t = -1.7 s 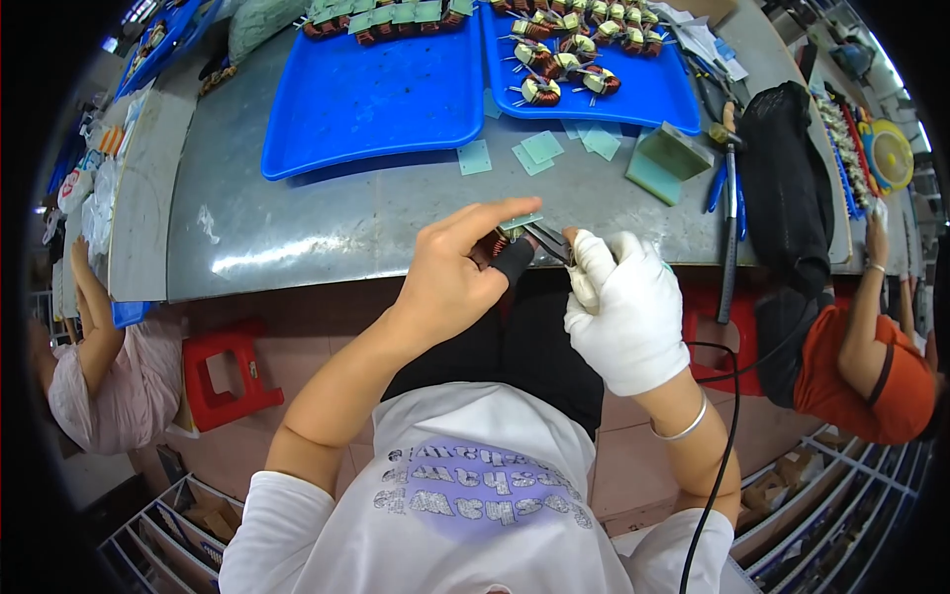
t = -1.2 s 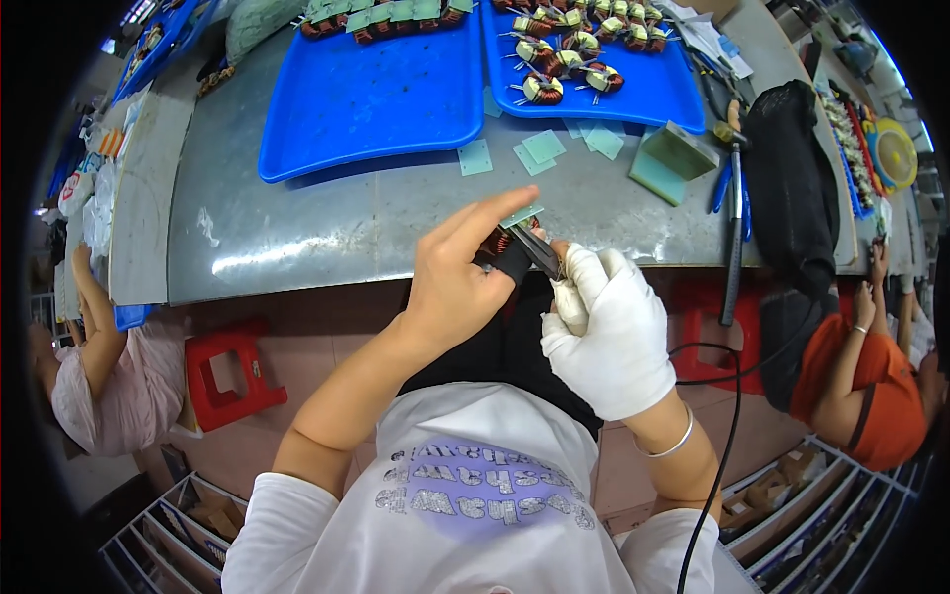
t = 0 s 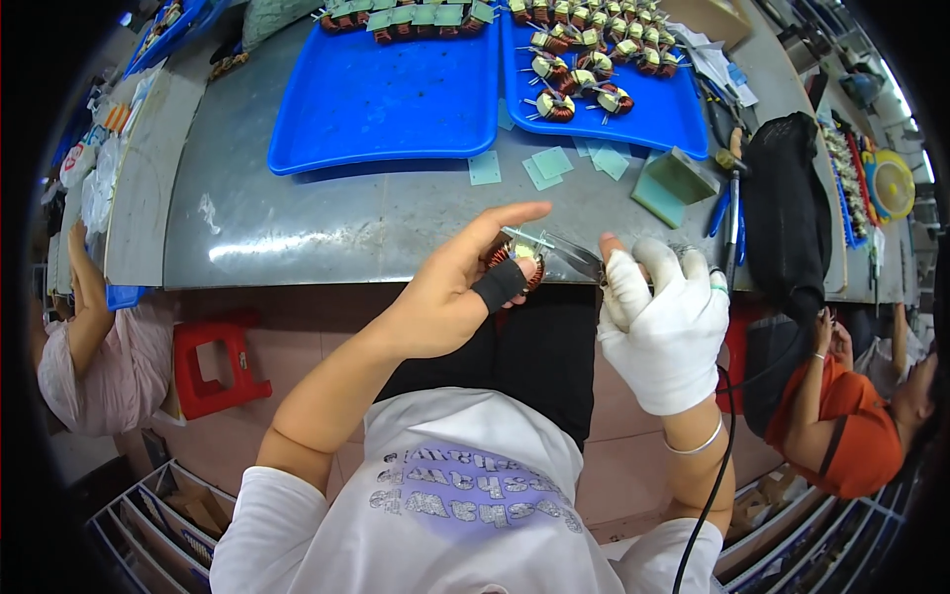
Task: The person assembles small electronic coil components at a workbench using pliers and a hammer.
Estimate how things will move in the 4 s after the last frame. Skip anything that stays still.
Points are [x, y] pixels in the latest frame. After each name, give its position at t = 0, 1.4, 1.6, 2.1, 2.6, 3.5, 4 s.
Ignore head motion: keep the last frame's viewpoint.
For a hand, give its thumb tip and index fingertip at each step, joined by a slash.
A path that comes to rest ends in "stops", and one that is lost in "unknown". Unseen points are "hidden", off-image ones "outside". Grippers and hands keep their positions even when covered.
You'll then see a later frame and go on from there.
copper coil with green base plate: [518, 258] [546, 261] [555, 268] [555, 265] [560, 259] [547, 239] [546, 240]
needle-nose pliers with white-wrapped handles: [598, 273] [627, 294] [625, 290] [615, 288] [603, 294] [630, 279] [614, 286]
left hand: [532, 264]/[543, 213] [547, 258]/[557, 219] [554, 253]/[570, 220] [578, 293]/[594, 244] [549, 277]/[559, 254] [570, 276]/[572, 224] [556, 261]/[571, 207]
right hand: [624, 282]/[612, 241] [638, 317]/[632, 260] [626, 324]/[616, 265] [620, 319]/[601, 270] [609, 334]/[605, 293] [616, 311]/[625, 257] [611, 314]/[612, 262]

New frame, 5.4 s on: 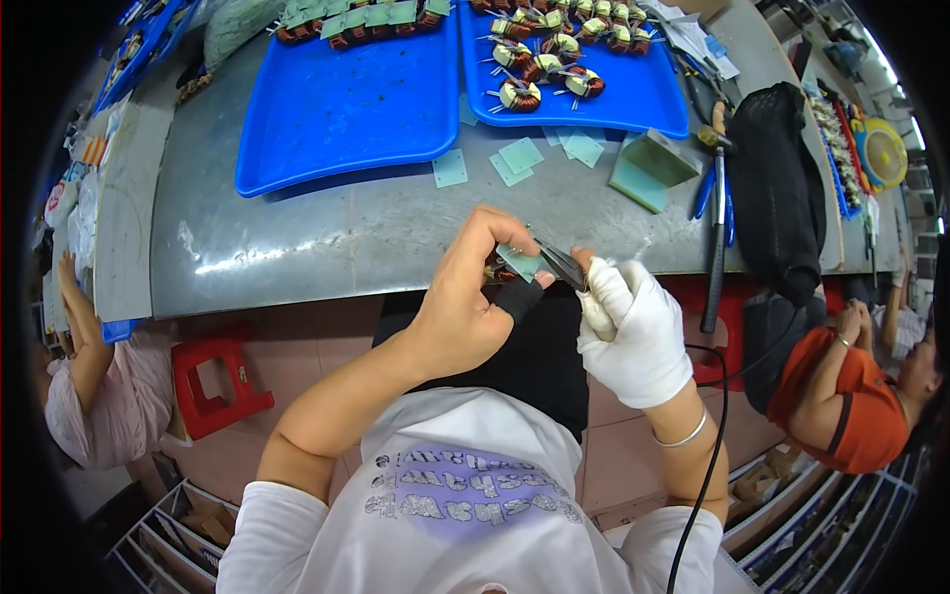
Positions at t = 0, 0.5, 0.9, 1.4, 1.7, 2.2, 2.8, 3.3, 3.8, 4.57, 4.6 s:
copper coil with green base plate: [511, 263] [510, 247] [516, 246] [515, 237] [527, 240] [517, 255] [520, 266] [515, 259] [511, 264] [511, 284] [512, 283]
needle-nose pliers with white-wrapped handles: [582, 288] [592, 283] [583, 280] [595, 275] [602, 278] [590, 295] [588, 303] [586, 294] [585, 291] [586, 308] [587, 307]
left hand: [536, 281]/[524, 240] [550, 276]/[528, 225] [555, 278]/[528, 230] [540, 268]/[521, 200] [516, 240]/[518, 190] [528, 270]/[545, 227] [529, 278]/[541, 249] [530, 270]/[535, 237] [539, 283]/[526, 236] [536, 301]/[524, 264] [537, 303]/[525, 266]
right hand: [588, 308]/[578, 254] [598, 304]/[582, 246] [584, 300]/[572, 244] [579, 313]/[593, 253] [592, 301]/[600, 251] [590, 320]/[582, 268] [589, 328]/[572, 282] [592, 315]/[577, 267] [596, 306]/[582, 259] [602, 328]/[584, 274] [605, 329]/[585, 276]

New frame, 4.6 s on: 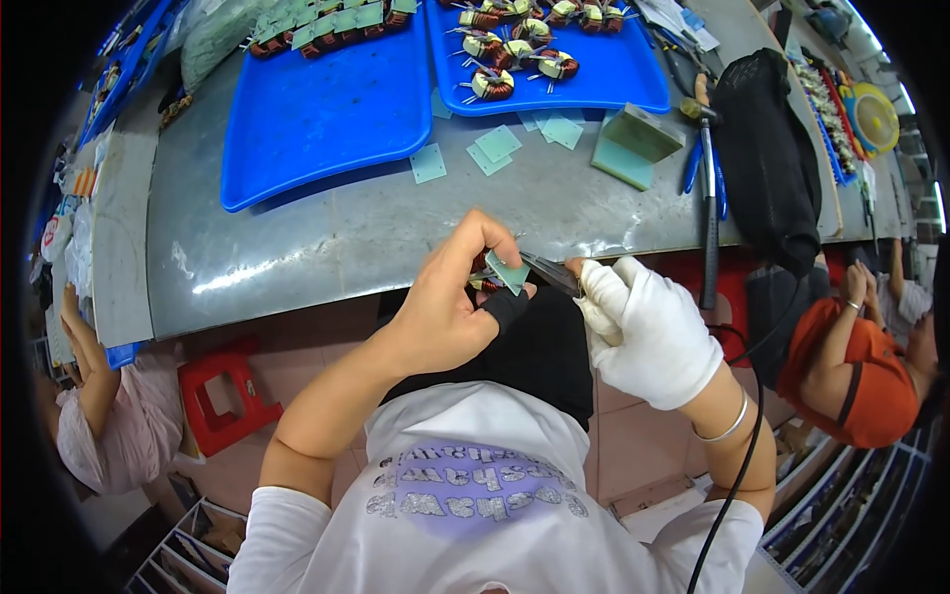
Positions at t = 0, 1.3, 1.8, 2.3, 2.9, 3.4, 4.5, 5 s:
copper coil with green base plate: [499, 275] [500, 239] [518, 243] [519, 255] [521, 252] [504, 250] [507, 234] [515, 218]
needle-nose pliers with white-wrapped handles: [579, 294] [587, 281] [593, 284] [591, 293] [593, 290] [592, 286] [562, 285] [582, 267]
left hand: [527, 293]/[510, 256] [519, 256]/[513, 206] [513, 250]/[512, 187] [524, 289]/[532, 210] [529, 294]/[530, 211] [542, 288]/[512, 209] [531, 277]/[524, 191] [522, 257]/[507, 173]
right hand: [600, 315]/[574, 262] [579, 318]/[583, 254] [575, 317]/[580, 256] [600, 308]/[575, 256] [593, 309]/[568, 262] [579, 318]/[580, 254] [548, 319]/[550, 254] [555, 306]/[569, 244]

